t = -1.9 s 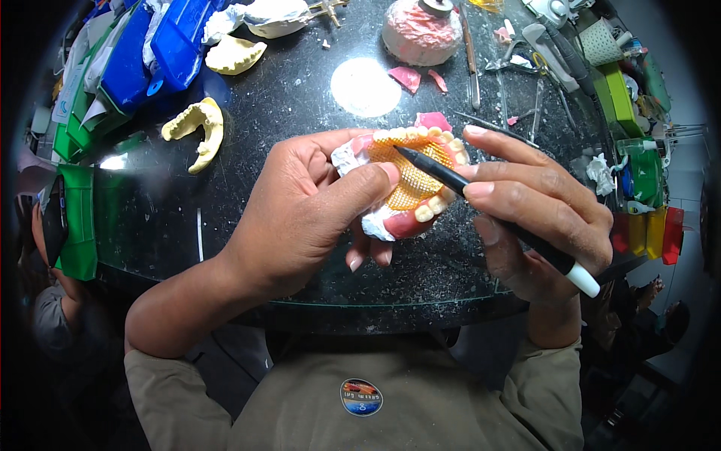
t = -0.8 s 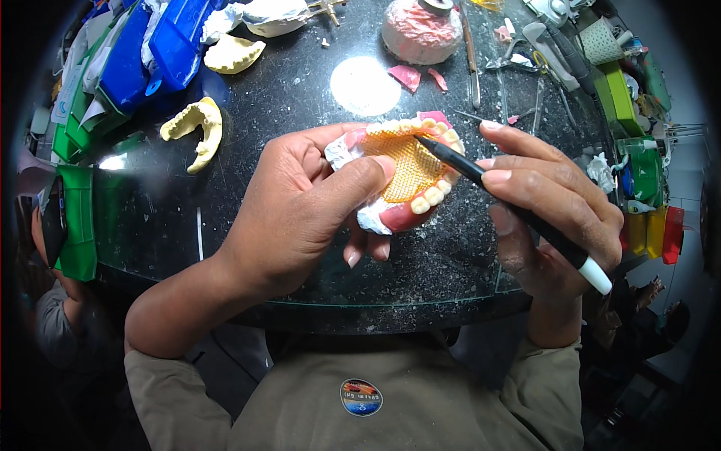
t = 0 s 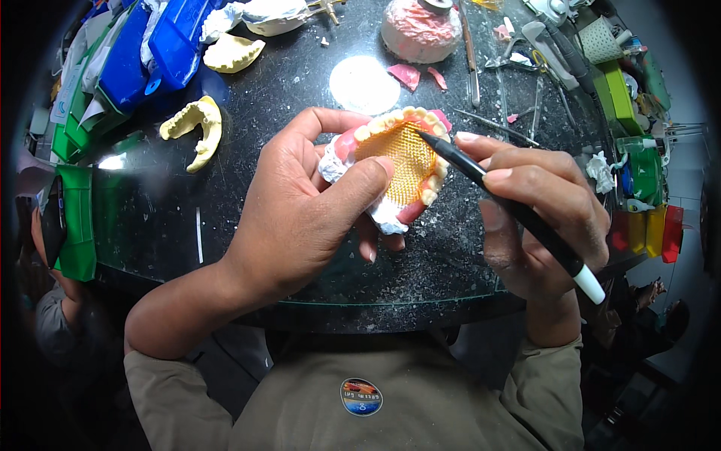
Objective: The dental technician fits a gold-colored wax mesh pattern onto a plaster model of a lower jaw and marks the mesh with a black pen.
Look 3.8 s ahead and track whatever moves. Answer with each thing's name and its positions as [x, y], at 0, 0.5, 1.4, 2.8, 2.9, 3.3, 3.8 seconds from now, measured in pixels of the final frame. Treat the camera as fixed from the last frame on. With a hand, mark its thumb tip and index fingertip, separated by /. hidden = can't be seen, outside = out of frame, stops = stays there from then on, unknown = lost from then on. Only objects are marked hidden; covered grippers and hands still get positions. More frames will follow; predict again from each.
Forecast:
white plaster jaw model with pink wax denture: [389, 166] [390, 167] [381, 161] [372, 149] [373, 148] [367, 139] [382, 137]
gold wax mesh pattern: [403, 161] [404, 163] [400, 157] [395, 149] [396, 149] [391, 143] [400, 131]
black pen with white end: [515, 207] [499, 207] [504, 203] [509, 205] [508, 204] [523, 206] [518, 193]
left hand: [394, 157]/[376, 132] [392, 162]/[378, 134] [388, 158]/[368, 119] [382, 146]/[353, 93] [382, 146]/[353, 92] [372, 144]/[345, 76] [395, 159]/[377, 84]
right hand: [481, 200]/[504, 169] [467, 203]/[487, 175] [474, 193]/[490, 168] [477, 191]/[494, 166] [473, 191]/[492, 166] [493, 196]/[512, 161] [496, 191]/[509, 146]

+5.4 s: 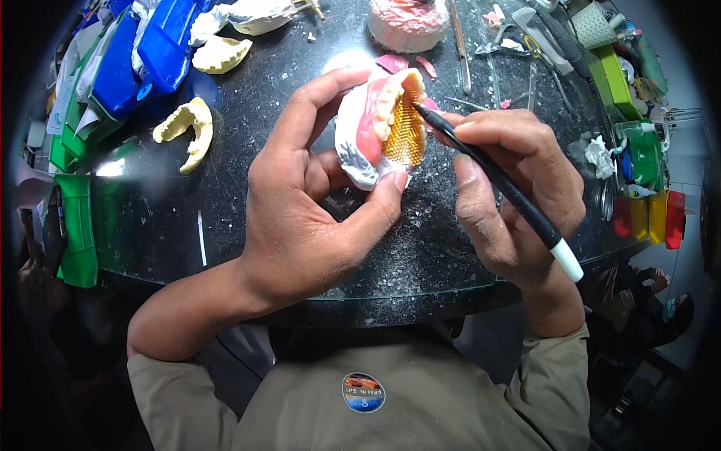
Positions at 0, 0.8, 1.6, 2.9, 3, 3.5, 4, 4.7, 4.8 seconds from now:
white plaster jaw model with pink wax denture: [380, 127] [379, 127] [380, 125] [373, 128] [372, 128] [368, 121] [362, 117] [344, 95] [348, 90]
gold wax mesh pattern: [404, 133] [405, 132] [405, 130] [400, 125] [400, 125] [395, 116] [391, 113] [367, 91] [360, 87]
black pen with white end: [500, 182] [503, 181] [503, 184] [481, 197] [481, 197] [483, 204] [481, 210] [556, 183] [548, 132]
left hand: [398, 182]/[371, 71] [398, 181]/[364, 69] [396, 182]/[362, 66] [407, 186]/[346, 67] [409, 185]/[347, 66] [405, 176]/[341, 61] [400, 172]/[334, 58] [382, 144]/[319, 49] [380, 139]/[325, 55]
right hand: [470, 164]/[470, 125] [474, 165]/[474, 124] [472, 166]/[472, 126] [453, 172]/[455, 136] [454, 174]/[456, 137] [451, 179]/[453, 142] [449, 184]/[448, 150] [513, 137]/[510, 111] [527, 113]/[522, 95]

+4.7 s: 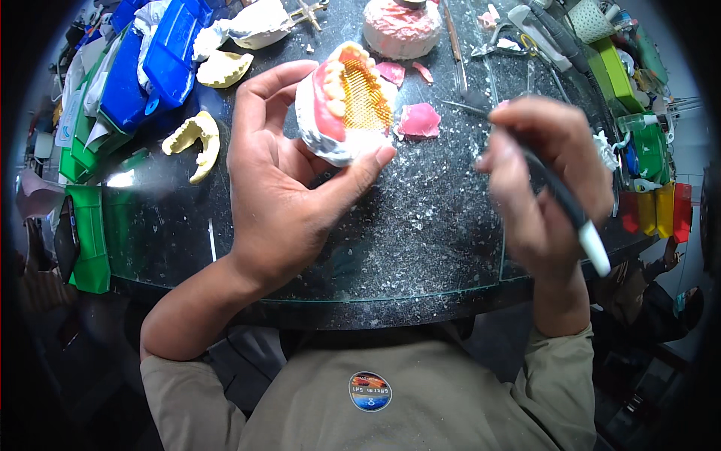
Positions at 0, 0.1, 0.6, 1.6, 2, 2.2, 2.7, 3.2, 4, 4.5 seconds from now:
white plaster jaw model with pink wax denture: [342, 106] [346, 100] [371, 120] [349, 101] [319, 87] stops
gold wax mesh pattern: [364, 100] [358, 97] [391, 119] [412, 126] [437, 106] [417, 118] [385, 124] [343, 100] [218, 18] hidden
black pen with white end: [554, 183] [548, 132] [490, 80] stops
left hand: [380, 152]/[317, 62] [379, 147]/[323, 67] [399, 175]/[346, 81] [379, 145]/[332, 66] [376, 155]/[359, 83] [398, 170]/[387, 158] [372, 150]/[354, 161] [332, 129]/[335, 144] [221, 50]/[239, 71] [58, 283]/[65, 277]
right hand: [510, 139]/[505, 113] [525, 113]/[519, 96] [436, 159]/[436, 148] [441, 150]/[444, 159] [461, 132]/[462, 140] [446, 144]/[449, 149] [416, 162]/[421, 163] [406, 165]/[417, 169] [418, 162]/[409, 152] unknown

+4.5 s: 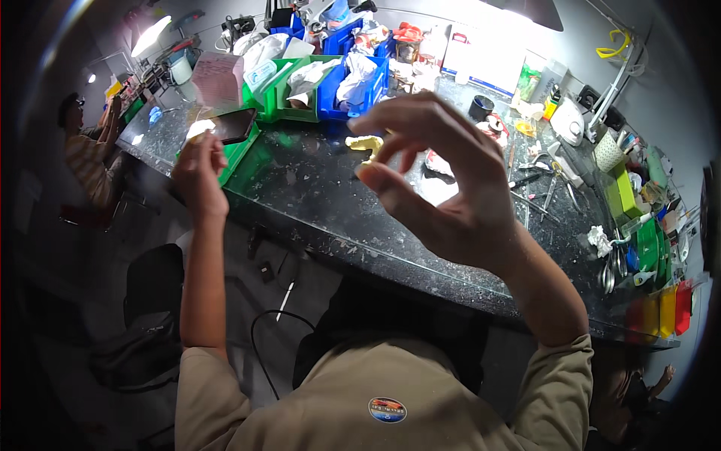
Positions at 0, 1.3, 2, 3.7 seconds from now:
gold wax mesh pattern: hidden [397, 103] outside hidden
left hand: [206, 134]/[213, 140] [395, 110]/[406, 109] outside outside
right hand: [367, 183]/[365, 132] [572, 157]/[587, 129] [646, 107]/[653, 102] unknown

